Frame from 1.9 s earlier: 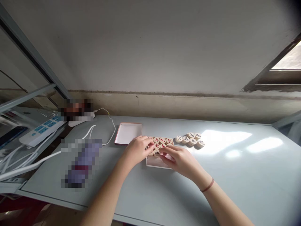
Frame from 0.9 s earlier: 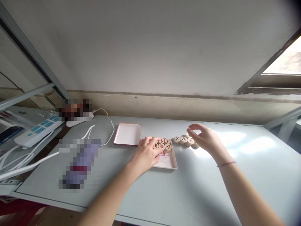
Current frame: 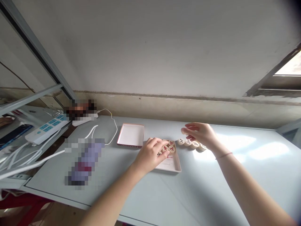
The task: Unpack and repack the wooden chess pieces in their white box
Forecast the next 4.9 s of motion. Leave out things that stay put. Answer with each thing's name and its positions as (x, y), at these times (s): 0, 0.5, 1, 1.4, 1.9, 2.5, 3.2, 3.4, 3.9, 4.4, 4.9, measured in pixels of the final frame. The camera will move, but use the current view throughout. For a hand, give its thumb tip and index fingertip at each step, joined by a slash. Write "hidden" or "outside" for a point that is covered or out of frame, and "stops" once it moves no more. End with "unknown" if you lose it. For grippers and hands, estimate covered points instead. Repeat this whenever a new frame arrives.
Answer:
round wooden chess piece: (185, 131) (164, 147) (160, 147) hidden hidden hidden hidden hidden hidden hidden hidden
round wooden chess piece: hidden (169, 147) (180, 143) (182, 143) (171, 154) (168, 154) stops
round wooden chess piece: (201, 139) (201, 139) (201, 139) (201, 139) (201, 139) (201, 139) (200, 138) (201, 131) (172, 149) (171, 150) (176, 160)
left hand: (169, 152)/(169, 144) (171, 153)/(172, 145) (165, 150)/(162, 150) (167, 159)/(168, 163) (161, 156)/(162, 154) (158, 155)/(161, 156) (166, 156)/(163, 151) (166, 154)/(165, 149) (175, 157)/(179, 149) (169, 155)/(172, 154) (175, 163)/(175, 164)
right hand: (182, 130)/(184, 129) (173, 144)/(170, 144) (178, 145)/(176, 141) (178, 144)/(176, 141) (169, 158)/(165, 156) (169, 159)/(169, 159) (194, 136)/(199, 138) (194, 132)/(197, 135) (175, 153)/(172, 149) (181, 148)/(178, 147) (181, 150)/(178, 148)

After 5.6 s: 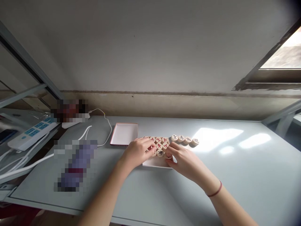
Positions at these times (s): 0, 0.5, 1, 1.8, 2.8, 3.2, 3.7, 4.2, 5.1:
round wooden chess piece: (174, 137) (174, 137) (174, 137) (149, 148) (147, 157) (147, 158) hidden hidden hidden
round wooden chess piece: hidden hidden hidden (168, 146) (161, 149) (160, 149) (147, 155) stops
round wooden chess piece: (182, 138) (182, 138) (182, 138) (182, 138) (182, 138) (182, 138) (182, 138) (182, 138) (172, 141)
left hand: (154, 148)/(154, 151) (156, 165)/(158, 169) (159, 163)/(159, 163) (156, 151)/(159, 147) (150, 162)/(152, 159) (150, 164)/(150, 157) (148, 164)/(149, 153) (152, 164)/(151, 153) (160, 150)/(163, 142)
right hand: (170, 156)/(169, 160) (173, 142)/(169, 135) (176, 141)/(170, 134) (168, 143)/(165, 141) (164, 148)/(162, 148) (160, 153)/(155, 149) (151, 159)/(148, 161) (158, 155)/(155, 157) (171, 145)/(170, 142)

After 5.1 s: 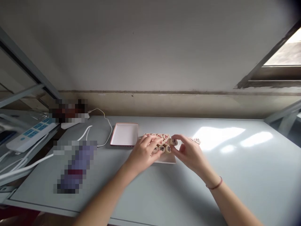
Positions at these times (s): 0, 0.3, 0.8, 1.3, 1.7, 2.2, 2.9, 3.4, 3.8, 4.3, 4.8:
round wooden chess piece: (174, 141) (160, 149) (157, 154) hidden hidden hidden hidden hidden hidden hidden hidden
round wooden chess piece: hidden (164, 149) (170, 142) (169, 145) (161, 153) (156, 157) hidden hidden hidden hidden hidden
round wooden chess piece: (190, 140) (190, 140) (190, 140) (190, 140) (190, 140) (190, 140) (189, 142) (164, 149) (161, 150) (163, 158) hidden
round wooden chess piece: hidden hidden hidden hidden hidden hidden hidden (168, 149) (168, 147) (172, 143) (171, 150)
left hand: (161, 151)/(164, 142) (165, 154)/(167, 146) (161, 157)/(161, 156) (161, 164)/(159, 160) (158, 167)/(157, 157) (160, 170)/(158, 155) (164, 167)/(161, 156) (166, 154)/(167, 147) (161, 153)/(165, 150) (164, 160)/(163, 160) (165, 166)/(165, 156)
right hand: (172, 146)/(171, 142) (163, 151)/(162, 148) (168, 145)/(168, 141) (168, 147)/(167, 144) (160, 160)/(162, 159) (160, 158)/(158, 159) (189, 142)/(183, 138) (167, 150)/(163, 147) (168, 147)/(165, 143) (173, 142)/(169, 140) (171, 153)/(168, 149)

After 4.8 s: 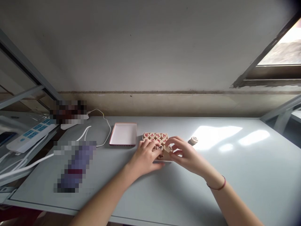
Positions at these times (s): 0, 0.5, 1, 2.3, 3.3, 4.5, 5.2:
printed chess box lid: (123, 134) (123, 134) (123, 134) (123, 134) (123, 134) (123, 134) (128, 125)
round wooden chess piece: (168, 149) (161, 154) hidden hidden hidden (161, 156) (161, 156)
round wooden chess piece: (194, 139) (194, 139) (194, 139) (162, 149) (167, 155) hidden hidden
round wooden chess piece: hidden hidden hidden (166, 148) (171, 142) (168, 157) (168, 157)
left hand: (164, 164)/(164, 154) (162, 162)/(161, 150) (167, 165)/(167, 153) (166, 152)/(166, 146) (170, 158)/(168, 157) (165, 161)/(163, 139) (132, 131)/(134, 133)
right hand: (169, 151)/(166, 148) (162, 157)/(163, 160) (185, 138)/(190, 128) (165, 148)/(162, 146) (170, 142)/(169, 140) (173, 144)/(173, 144) (179, 136)/(178, 139)

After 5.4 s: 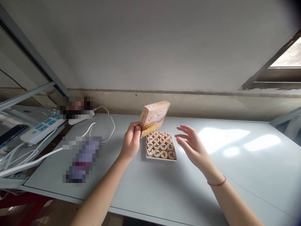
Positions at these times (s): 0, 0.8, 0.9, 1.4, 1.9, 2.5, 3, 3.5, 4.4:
printed chess box lid: (154, 117) (161, 141) (161, 143) (160, 146) (160, 142) (161, 141) (161, 142) (160, 138) (159, 137)
left hand: (138, 126)/(142, 128) (147, 136)/(148, 138) (147, 139)/(148, 139) (147, 145)/(145, 146) (147, 141)/(146, 143) (143, 127)/(142, 132) (148, 130)/(148, 128) (146, 124)/(146, 123) (144, 126)/(145, 128)
right hand: (178, 138)/(179, 128) (172, 142)/(170, 141) (172, 146)/(169, 144) (170, 153)/(166, 144) (170, 149)/(166, 139) (176, 135)/(177, 139) (169, 134)/(170, 128) (169, 126)/(170, 127) (172, 128)/(174, 132)

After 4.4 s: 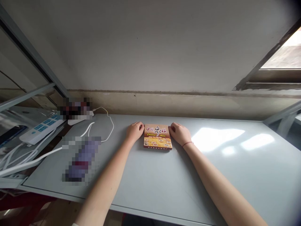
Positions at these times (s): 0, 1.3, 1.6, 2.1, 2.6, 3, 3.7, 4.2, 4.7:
printed chess box lid: (158, 136) (158, 136) (158, 136) (158, 136) (158, 136) (158, 136) (158, 137) (157, 130) (138, 125)
left hand: (142, 126)/(143, 128) (142, 126)/(143, 128) (142, 126)/(143, 128) (142, 126)/(143, 128) (142, 126)/(143, 128) (142, 126)/(143, 128) (169, 147)/(165, 132) (164, 140)/(163, 124) (134, 123)/(136, 120)
right hand: (170, 128)/(172, 132) (170, 128)/(173, 132) (170, 128)/(173, 132) (170, 128)/(173, 132) (170, 128)/(172, 132) (170, 128)/(172, 132) (167, 126)/(166, 129) (172, 121)/(167, 126) (168, 125)/(166, 128)

